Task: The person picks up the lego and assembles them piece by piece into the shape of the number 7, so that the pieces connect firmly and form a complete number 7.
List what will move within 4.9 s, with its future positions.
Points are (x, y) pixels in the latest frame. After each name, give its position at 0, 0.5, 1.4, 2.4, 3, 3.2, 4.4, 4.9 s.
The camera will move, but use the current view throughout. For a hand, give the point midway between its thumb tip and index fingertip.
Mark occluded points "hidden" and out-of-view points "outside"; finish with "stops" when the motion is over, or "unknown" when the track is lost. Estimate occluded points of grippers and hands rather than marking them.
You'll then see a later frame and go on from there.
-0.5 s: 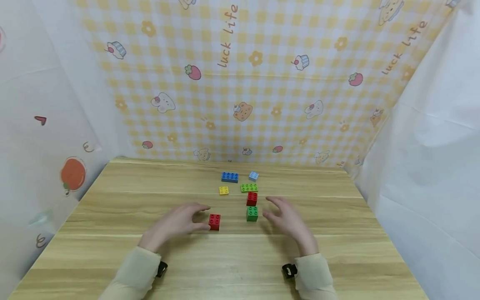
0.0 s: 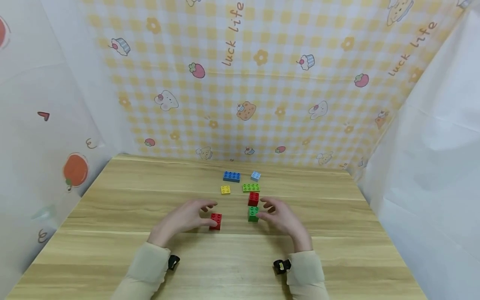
red square lego brick: (216, 222) (215, 221) (216, 221) (217, 220) (220, 215) (222, 213) (248, 207) (252, 207)
left hand: (214, 215) (211, 221) (212, 223) (212, 223) (216, 217) (219, 215) (247, 209) (250, 209)
right hand: (256, 208) (252, 211) (252, 216) stops

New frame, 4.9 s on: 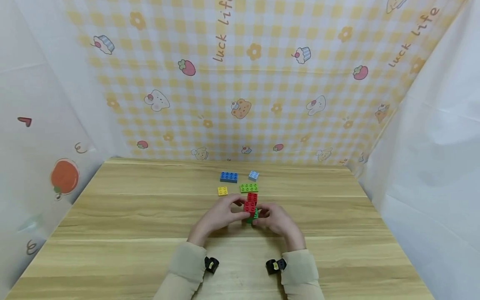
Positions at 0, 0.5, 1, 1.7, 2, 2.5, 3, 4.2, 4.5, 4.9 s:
right hand: (249, 217) (249, 219) (249, 219) (249, 218) (248, 218) (249, 219) (249, 220) (249, 220) (250, 220) (261, 209)

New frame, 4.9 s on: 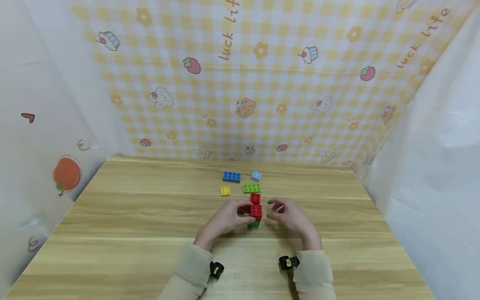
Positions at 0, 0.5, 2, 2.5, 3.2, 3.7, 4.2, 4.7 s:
red square lego brick: (255, 198) (255, 198) (254, 190) (262, 188) (271, 193) (262, 199) (257, 203) (254, 206)
right hand: (265, 210) (255, 200) (252, 195) (259, 191) (268, 196) (258, 202) (254, 205) (250, 209)

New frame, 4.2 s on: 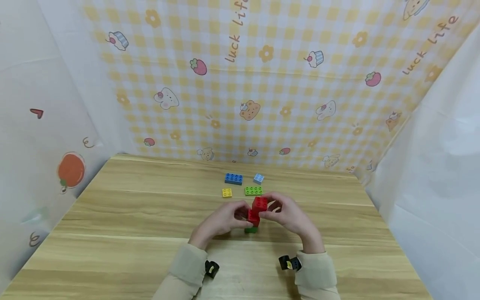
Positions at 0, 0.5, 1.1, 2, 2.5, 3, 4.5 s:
left hand: (251, 222) (251, 221) (252, 221) (252, 221) (252, 221) (252, 221) (242, 191)

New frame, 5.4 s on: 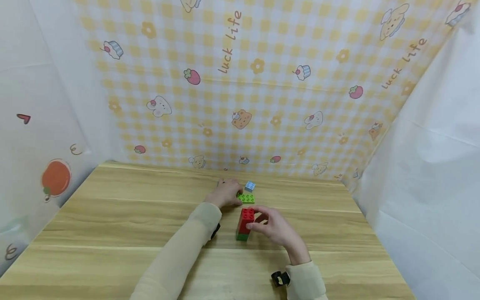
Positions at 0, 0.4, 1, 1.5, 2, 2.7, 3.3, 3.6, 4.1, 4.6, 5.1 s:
lime green long lego plate: (245, 198) (246, 195) (243, 190) (238, 192) (237, 200) (241, 206) (240, 206) (244, 208) stops
left hand: (239, 202) (241, 197) (237, 193) (231, 196) (230, 204) (235, 210) (240, 209) (243, 212) stops

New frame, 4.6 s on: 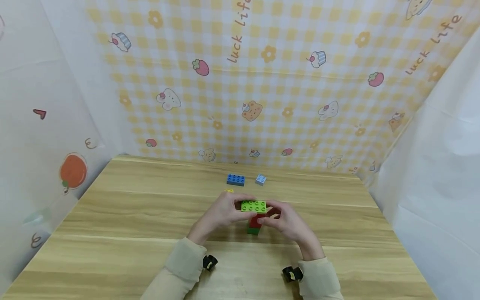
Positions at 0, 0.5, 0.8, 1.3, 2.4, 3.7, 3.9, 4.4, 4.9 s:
left hand: (255, 210) (255, 209) (254, 210) (254, 211) (248, 199) (225, 195) (226, 197) (229, 199) (229, 194)

